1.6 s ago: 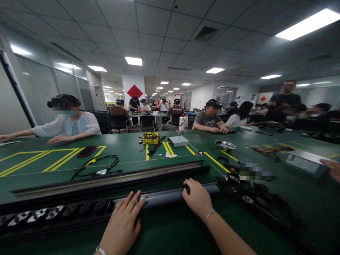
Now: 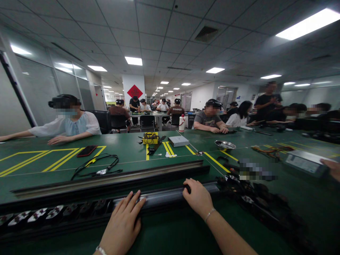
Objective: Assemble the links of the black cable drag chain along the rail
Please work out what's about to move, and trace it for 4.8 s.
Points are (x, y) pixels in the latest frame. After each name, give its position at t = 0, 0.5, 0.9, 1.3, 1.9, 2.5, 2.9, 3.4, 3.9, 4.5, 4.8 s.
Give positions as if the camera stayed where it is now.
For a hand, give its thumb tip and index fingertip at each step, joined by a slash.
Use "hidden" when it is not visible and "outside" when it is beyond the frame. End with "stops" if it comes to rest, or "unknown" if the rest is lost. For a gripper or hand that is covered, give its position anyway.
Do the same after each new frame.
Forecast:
black drag chain link: (188, 188) (189, 187) (191, 189) (191, 190) (191, 190) (190, 189) (191, 190) (193, 189) (193, 189) (196, 189) (196, 189)
left hand: (134, 216)/(146, 199) (134, 216)/(146, 199) (135, 215)/(144, 197) (152, 213)/(152, 192) (174, 203)/(171, 187) stops
right hand: (187, 189)/(184, 185) (187, 189)/(187, 183) (189, 191)/(188, 182) (189, 191)/(187, 183) (190, 191)/(187, 184) (190, 191)/(187, 184) (190, 191)/(188, 184) (192, 191)/(189, 183) (192, 190)/(189, 185) (196, 190)/(192, 185) (195, 190)/(192, 182)

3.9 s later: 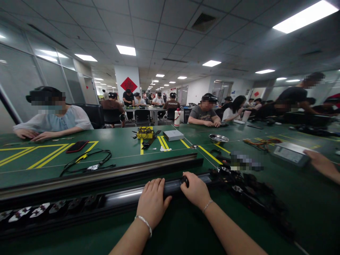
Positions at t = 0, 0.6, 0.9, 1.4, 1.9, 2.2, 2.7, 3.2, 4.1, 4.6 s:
black drag chain link: (186, 181) (190, 181) (190, 181) (189, 181) (190, 179) (190, 179) (190, 179) (192, 178) (193, 178) (195, 177)
right hand: (186, 182)/(183, 177) (189, 182)/(185, 177) (189, 182)/(185, 175) (187, 181)/(185, 173) (189, 180)/(187, 174) (188, 179)/(187, 173) (189, 180)/(189, 172) (191, 180)/(189, 170) (194, 181)/(190, 171) (193, 179)/(193, 171)

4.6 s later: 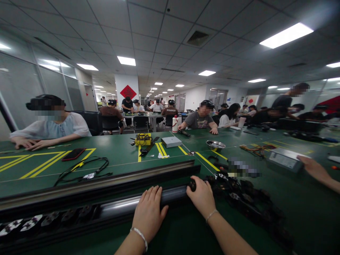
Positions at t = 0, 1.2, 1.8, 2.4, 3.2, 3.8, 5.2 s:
right hand: (191, 187)/(191, 179) (193, 187)/(194, 180) (193, 187)/(194, 181) (194, 186)/(196, 178) (195, 187)/(195, 183) (196, 186)/(197, 181) (197, 185)/(198, 180)

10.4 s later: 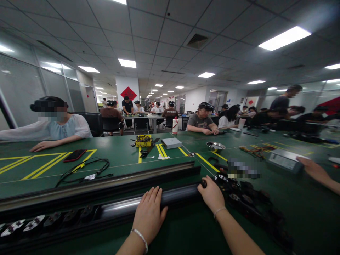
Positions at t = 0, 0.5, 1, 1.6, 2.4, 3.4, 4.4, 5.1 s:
right hand: (202, 185)/(202, 180) (203, 184)/(203, 179) (204, 184)/(206, 175) (206, 184)/(207, 174) (207, 184)/(206, 178) (209, 183)/(207, 178) (209, 183)/(208, 177) (213, 183)/(210, 176)

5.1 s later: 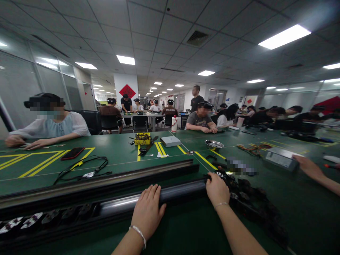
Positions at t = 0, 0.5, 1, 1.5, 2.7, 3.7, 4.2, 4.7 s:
left hand: (162, 204)/(161, 188) (162, 204)/(161, 188) (162, 204)/(160, 188) (161, 204)/(161, 189) (108, 219)/(109, 210) (108, 218)/(106, 206) (108, 215)/(105, 200) (108, 218)/(100, 199)
right hand: (211, 180)/(208, 174) (218, 180)/(214, 175) (216, 179)/(213, 176) (178, 189)/(174, 178) (144, 213)/(140, 199) (148, 214)/(140, 198) stops

